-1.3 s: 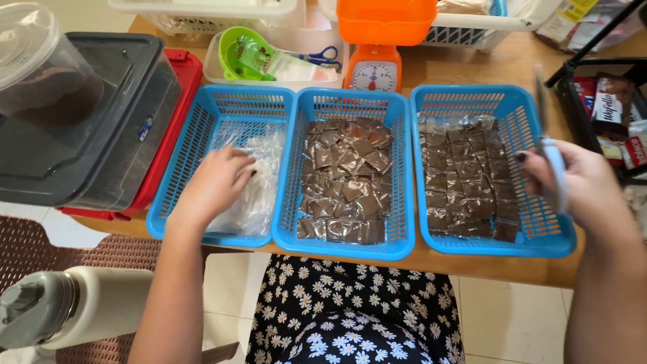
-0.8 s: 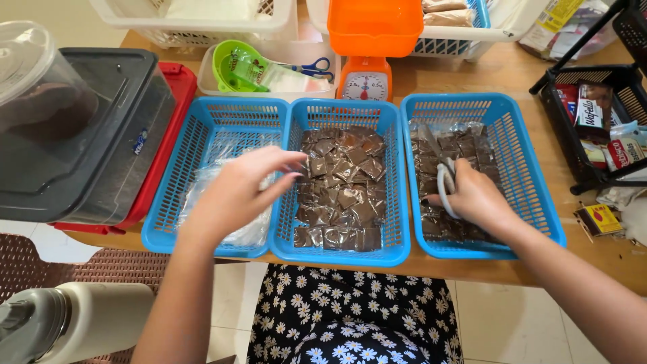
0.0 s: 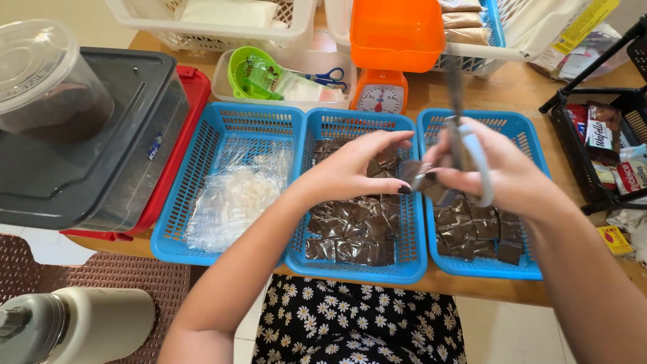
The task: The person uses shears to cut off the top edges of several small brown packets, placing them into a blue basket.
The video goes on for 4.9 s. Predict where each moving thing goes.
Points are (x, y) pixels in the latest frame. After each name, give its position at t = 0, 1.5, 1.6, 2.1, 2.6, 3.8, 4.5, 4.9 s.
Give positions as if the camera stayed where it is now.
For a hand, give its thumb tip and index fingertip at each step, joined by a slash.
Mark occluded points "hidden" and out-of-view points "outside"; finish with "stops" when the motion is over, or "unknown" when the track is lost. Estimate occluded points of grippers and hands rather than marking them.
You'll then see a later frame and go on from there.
shears with pale blue handles: (460, 136) (425, 121) (421, 120) (454, 111) (443, 124) (399, 170) stops
strip of small brown packets: (429, 182) (384, 163) (384, 161) (367, 151) (365, 145) (360, 140) stops
left hand: (402, 187)/(411, 136) (376, 167)/(389, 157) (374, 166)/(387, 158) (364, 148)/(379, 139) (365, 147)/(379, 127) (362, 145)/(369, 121) stops
right hand: (437, 175)/(441, 154) (398, 151)/(405, 135) (396, 148)/(402, 135) (435, 117)/(438, 122) (421, 127)/(431, 131) (413, 197)/(405, 195) (411, 192)/(407, 197) (412, 192)/(410, 198)

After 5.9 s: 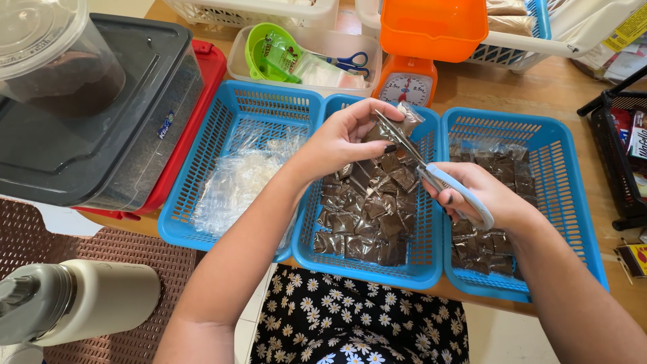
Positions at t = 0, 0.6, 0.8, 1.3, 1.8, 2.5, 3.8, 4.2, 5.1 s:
shears with pale blue handles: (426, 167) (423, 167) (423, 167) (421, 167) (418, 166) (441, 144) (446, 155) (438, 169) (434, 173)
strip of small brown packets: (385, 133) (388, 138) (388, 139) (394, 147) (394, 148) (398, 165) (372, 125) (381, 128) (392, 143)
left hand: (391, 145)/(402, 113) (395, 149)/(403, 119) (394, 149)/(403, 118) (399, 156)/(409, 122) (401, 159)/(412, 127) (405, 168)/(416, 110) (380, 126)/(391, 114) (386, 139)/(398, 117) (394, 155)/(409, 135)
right hand: (435, 196)/(437, 200) (439, 198)/(429, 201) (438, 199)/(432, 201) (438, 196)/(424, 198) (434, 194)/(425, 198) (428, 170)/(427, 171) (450, 174)/(439, 179) (451, 194)/(441, 201) (447, 197)/(447, 202)

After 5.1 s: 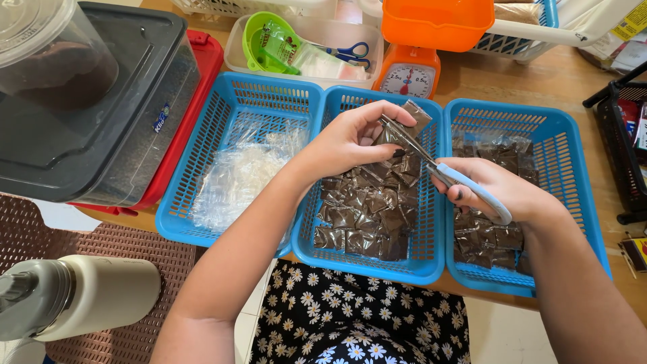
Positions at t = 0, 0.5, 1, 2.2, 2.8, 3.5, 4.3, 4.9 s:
left hand: (396, 149)/(411, 128) (395, 144)/(408, 119) (398, 149)/(412, 122) (393, 144)/(410, 116) (391, 146)/(408, 114) (395, 149)/(411, 119) (400, 155)/(414, 120) (402, 159)/(418, 124)
right hand: (451, 191)/(450, 196) (467, 194)/(448, 199) (457, 193)/(442, 196) stops

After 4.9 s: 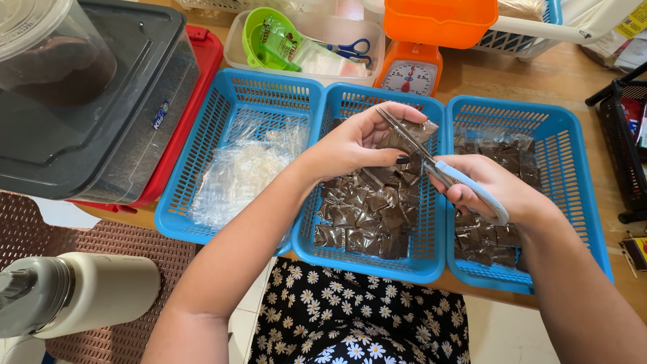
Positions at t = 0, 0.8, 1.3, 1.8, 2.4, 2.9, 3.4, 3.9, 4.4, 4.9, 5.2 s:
shears with pale blue handles: (433, 163) (430, 163) (429, 164) (433, 165) (429, 164) (436, 166) (434, 164) (430, 164) (429, 164) (452, 153) (447, 133)
strip of small brown packets: (400, 141) (404, 146) (404, 149) (402, 143) (403, 149) (400, 142) (402, 144) (401, 144) (403, 148) (398, 157) (405, 158)
left hand: (403, 157)/(420, 121) (405, 164)/(426, 125) (407, 168)/(433, 132) (402, 160)/(427, 121) (403, 166)/(432, 129) (399, 158)/(424, 117) (400, 162)/(429, 121) (400, 162)/(428, 119) (400, 166)/(432, 124) (402, 163)/(428, 110) (410, 164)/(429, 111)
right hand: (457, 192)/(450, 195) (451, 191)/(445, 196) (456, 189)/(433, 195) (457, 194)/(428, 194) (456, 192)/(434, 194) (467, 195)/(436, 196) (462, 192)/(447, 196) (458, 188)/(448, 196) (456, 189)/(437, 195) (461, 178)/(438, 174) (431, 161)/(431, 157)

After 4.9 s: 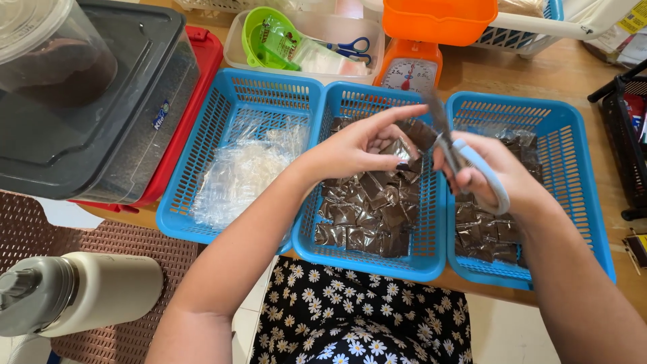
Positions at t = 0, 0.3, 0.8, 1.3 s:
shears with pale blue handles: (451, 150) (446, 130) (472, 113) (457, 131)
strip of small brown packets: (397, 155) (404, 155) (415, 148) (386, 110)
left hand: (401, 161)/(427, 107) (410, 162)/(428, 108) (405, 155)/(427, 115) (386, 120)/(399, 103)
right hand: (460, 174)/(438, 171) (431, 158)/(431, 155) (443, 136)/(446, 134) (456, 152)/(446, 159)

